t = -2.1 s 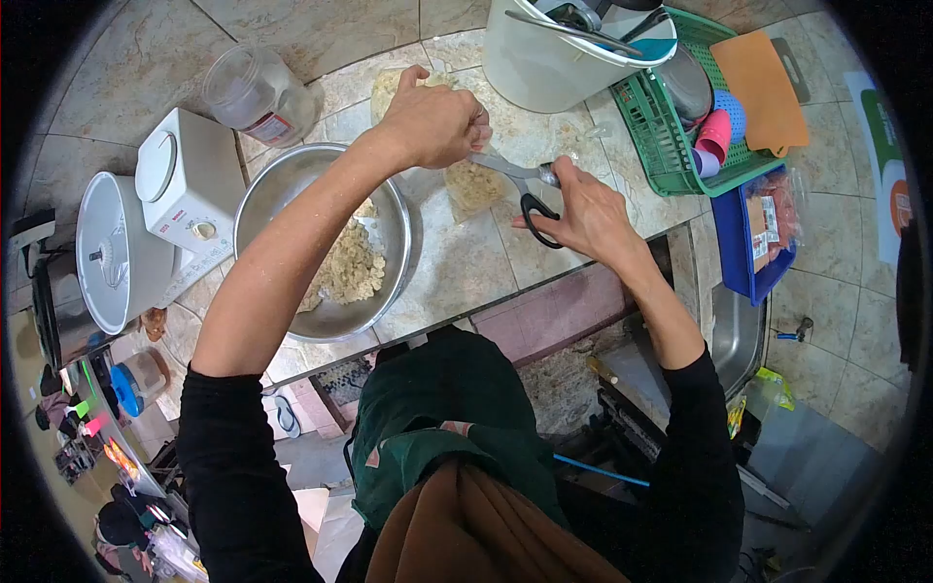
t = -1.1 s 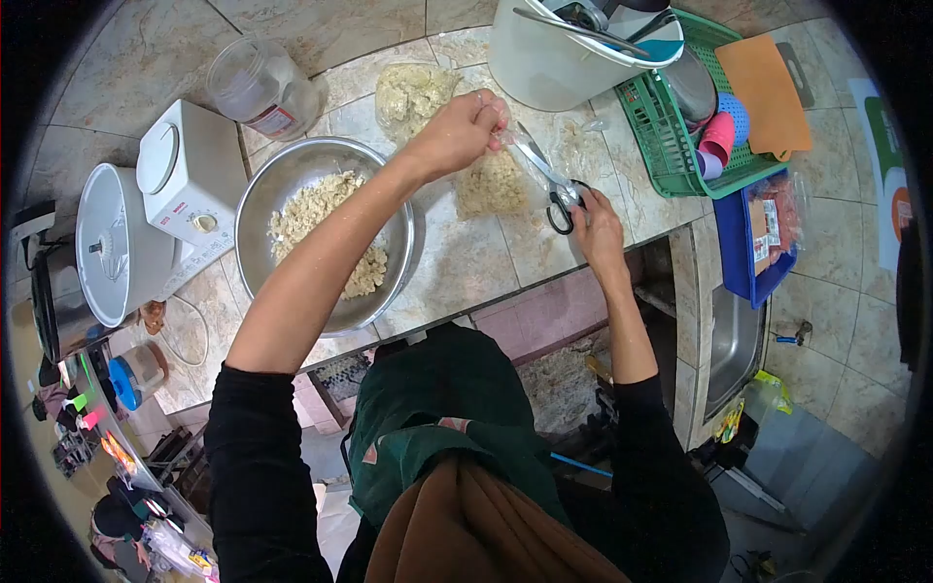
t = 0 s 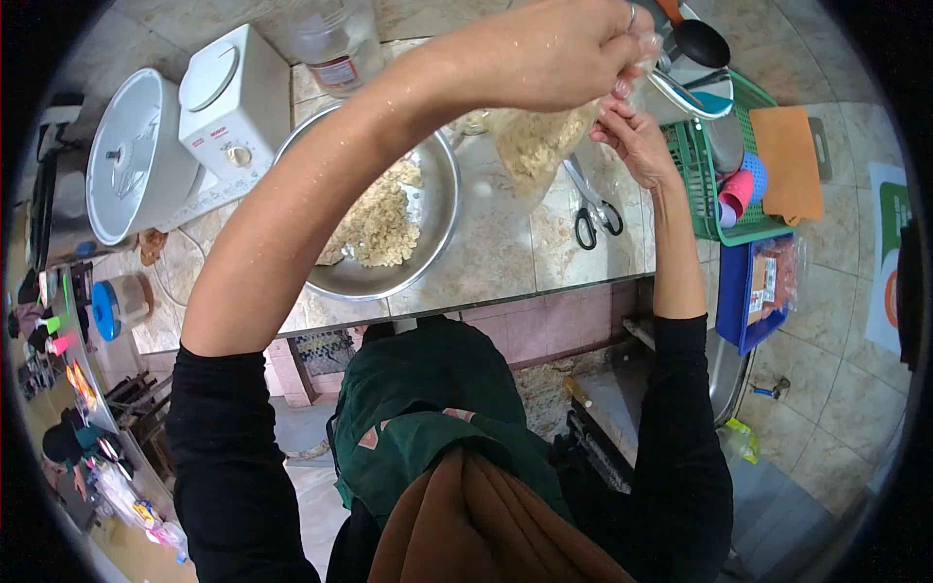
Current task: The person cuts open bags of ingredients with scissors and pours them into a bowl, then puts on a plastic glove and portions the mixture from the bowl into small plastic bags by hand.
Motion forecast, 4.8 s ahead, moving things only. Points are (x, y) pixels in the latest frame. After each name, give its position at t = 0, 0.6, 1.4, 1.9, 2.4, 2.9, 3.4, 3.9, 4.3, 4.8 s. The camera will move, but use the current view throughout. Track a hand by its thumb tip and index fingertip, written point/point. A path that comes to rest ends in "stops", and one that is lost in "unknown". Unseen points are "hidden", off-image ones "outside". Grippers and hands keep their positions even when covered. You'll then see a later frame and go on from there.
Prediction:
clear plastic bag of chopped pale ingredient: (542, 138) (395, 117) (355, 166) (353, 169) (387, 133) (414, 135) (383, 160) (363, 167) (355, 171) (368, 158)
left hand: (644, 46)/(635, 66) (283, 63)/(311, 84) (292, 143)/(295, 134) (287, 140)/(292, 134) (273, 64)/(298, 56) (325, 43)/(365, 11) (291, 67)/(327, 70) (248, 124)/(267, 138) (290, 143)/(294, 143) (321, 126)/(316, 122)
right hand: (601, 111)/(586, 109) (512, 71)/(507, 66) (414, 107)/(407, 91) (422, 109)/(417, 95) (493, 88)/(490, 78) (497, 101)/(497, 85) (467, 136)/(464, 139) (483, 116)/(494, 110) (432, 107)/(444, 100) (429, 104)/(437, 96)

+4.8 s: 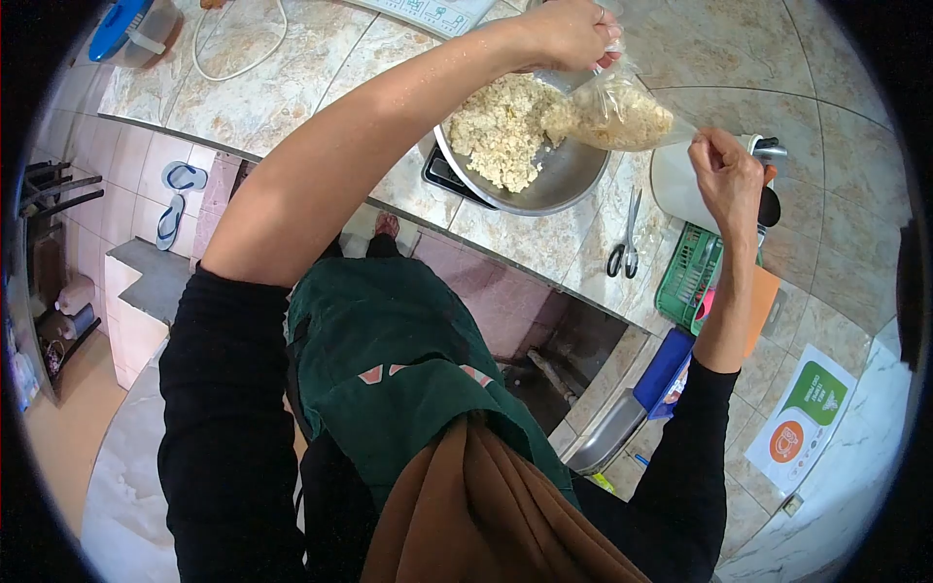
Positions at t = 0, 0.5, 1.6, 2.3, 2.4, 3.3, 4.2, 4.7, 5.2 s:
clear plastic bag of chopped pale ingredient: (615, 112) (610, 103) (590, 101) (592, 99) (589, 100) (586, 104) (597, 107) (595, 107) (588, 104)
left hand: (602, 57)/(595, 49) (594, 40)/(584, 49) (587, 43)/(573, 52) (585, 35)/(579, 48) (587, 40)/(581, 53) (599, 44)/(587, 53) (607, 57)/(602, 52) (603, 49)/(594, 51) (603, 39)/(601, 57)
right hand: (703, 141)/(705, 140) (700, 127)/(701, 124) (688, 123)/(689, 118) (698, 122)/(699, 120) (694, 125)/(696, 120) (688, 126)/(690, 119) (708, 143)/(709, 136) (703, 137)/(704, 131) (703, 136)/(704, 128)

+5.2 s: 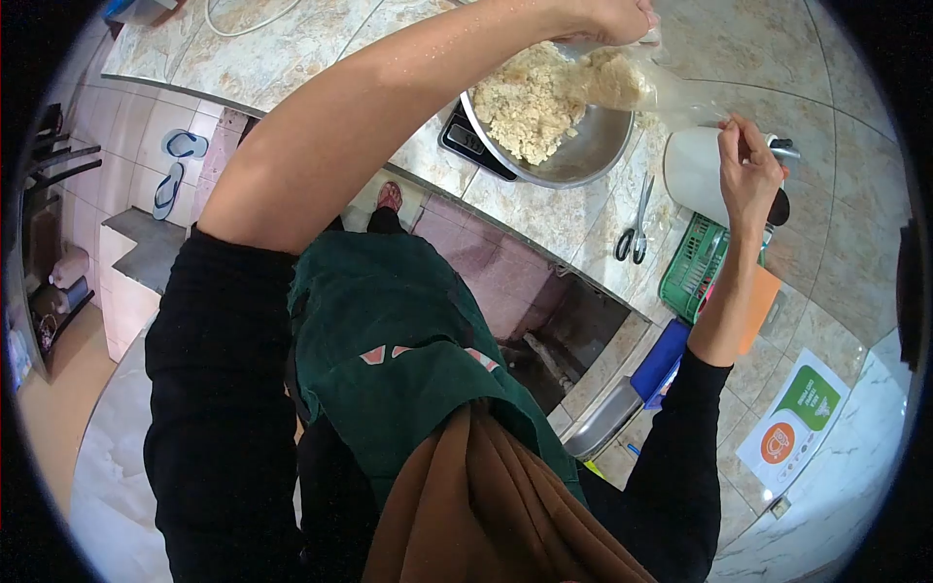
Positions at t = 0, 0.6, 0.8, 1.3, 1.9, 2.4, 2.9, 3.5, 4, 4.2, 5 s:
left hand: (639, 19)/(635, 37) (630, 18)/(622, 36) (630, 19)/(623, 37) (633, 24)/(631, 44) (651, 24)/(640, 34) (661, 27)/(649, 35) (666, 26)/(653, 32) (662, 26)/(648, 34) (667, 28)/(654, 37) (671, 33)/(654, 40) (649, 25)/(637, 32)
right hand: (729, 124)/(730, 118) (719, 120)/(720, 111) (726, 117)/(726, 109) (723, 129)/(722, 122) (727, 133)/(724, 126) (727, 141)/(724, 134) (726, 145)/(727, 138) (724, 136)/(722, 126) (720, 139)/(720, 132) (712, 141)/(712, 133) (719, 134)/(719, 125)

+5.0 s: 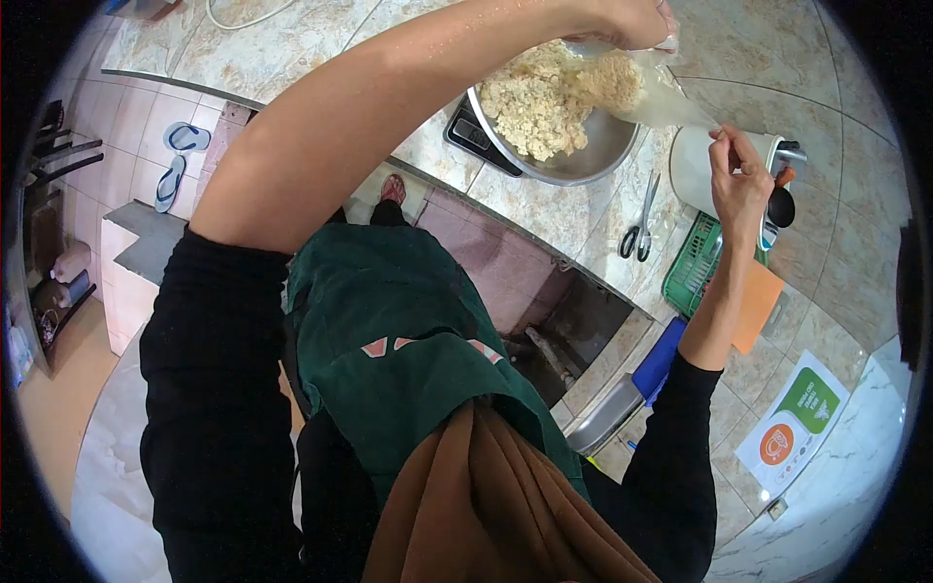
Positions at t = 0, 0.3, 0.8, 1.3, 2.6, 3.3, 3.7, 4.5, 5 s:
clear plastic bag of chopped pale ingredient: (621, 83) (622, 77) (618, 86) (627, 81) (614, 77) (630, 79) (649, 84) (676, 86) (667, 78)
left hand: (660, 24)/(648, 31) (660, 22)/(646, 32) (668, 23)/(650, 30) (676, 15)/(666, 31) (623, 10)/(616, 26) (687, 17)/(669, 24) (715, 54)/(708, 47) (767, 50)/(741, 54) (768, 52)/(733, 44)
right hand: (728, 136)/(728, 127) (728, 137)/(727, 128) (727, 139)/(724, 130) (740, 141)/(738, 133) (734, 124)/(735, 115) (732, 157)/(731, 149) (706, 166)/(702, 161) (686, 161)/(704, 149) (679, 107)/(679, 102)

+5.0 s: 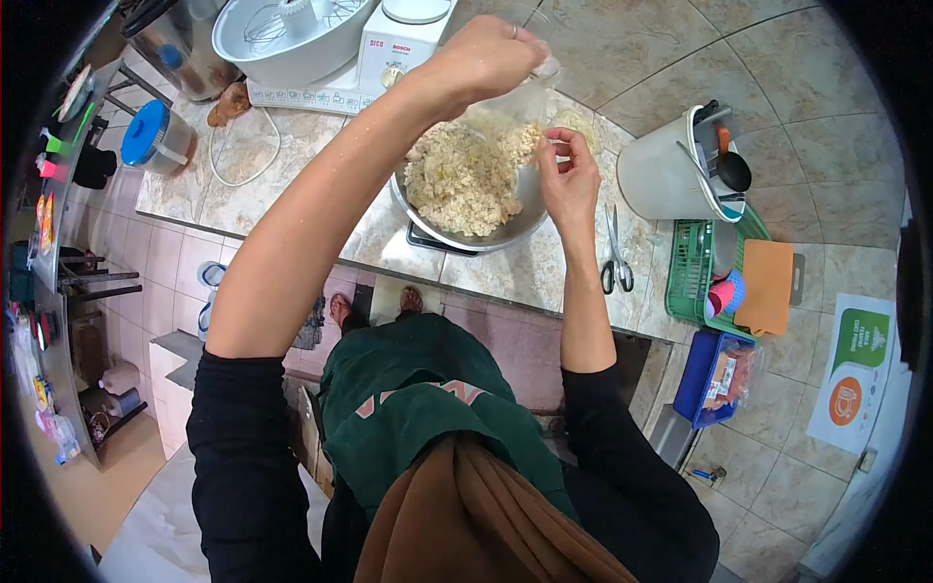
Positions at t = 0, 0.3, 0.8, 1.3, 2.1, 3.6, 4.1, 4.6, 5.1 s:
clear plastic bag of chopped pale ingredient: (510, 128) (497, 121) (474, 96) (350, 138) (321, 223) (355, 204) (358, 204) (347, 200) hidden
left hand: (548, 54)/(535, 67) (521, 42)/(523, 64) outside/(501, 16) (263, 75)/(317, 74) (266, 210)/(287, 207) (316, 216)/(290, 205) (313, 223)/(291, 210) (332, 196)/(312, 187) (252, 321)/(238, 321)
right hand: (543, 142)/(547, 137) (547, 133)/(541, 132) (520, 150)/(509, 146) (415, 167)/(414, 179) (356, 214)/(362, 216) (342, 262)/(343, 252) (369, 256)/(367, 241) (493, 219)/(482, 209) (228, 283)/(218, 281)

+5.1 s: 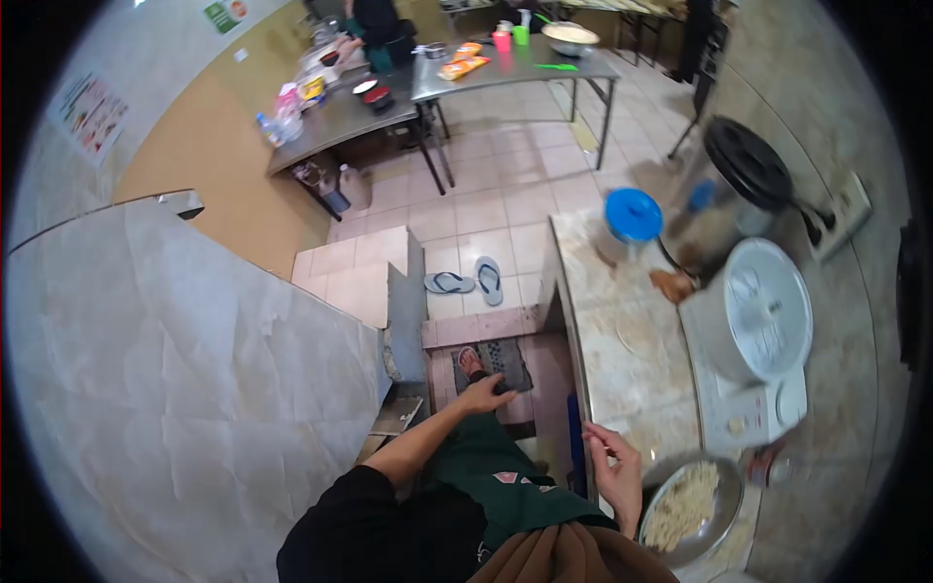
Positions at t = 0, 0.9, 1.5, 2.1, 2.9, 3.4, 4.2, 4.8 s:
left hand: (515, 397)/(500, 370) (372, 303)/(375, 317) (424, 141)/(426, 151) (447, 95)/(449, 97) (584, 79)/(584, 83) (657, 72)/(654, 76) (758, 101)/(754, 104) (795, 148)/(791, 151)
right hand: (597, 441)/(591, 425) (430, 205)/(431, 206) (441, 162)/(431, 158) (498, 120)/(504, 124) (631, 145)/(630, 146) (666, 159)/(663, 161) (773, 129)/(773, 131) (820, 154)/(826, 158)

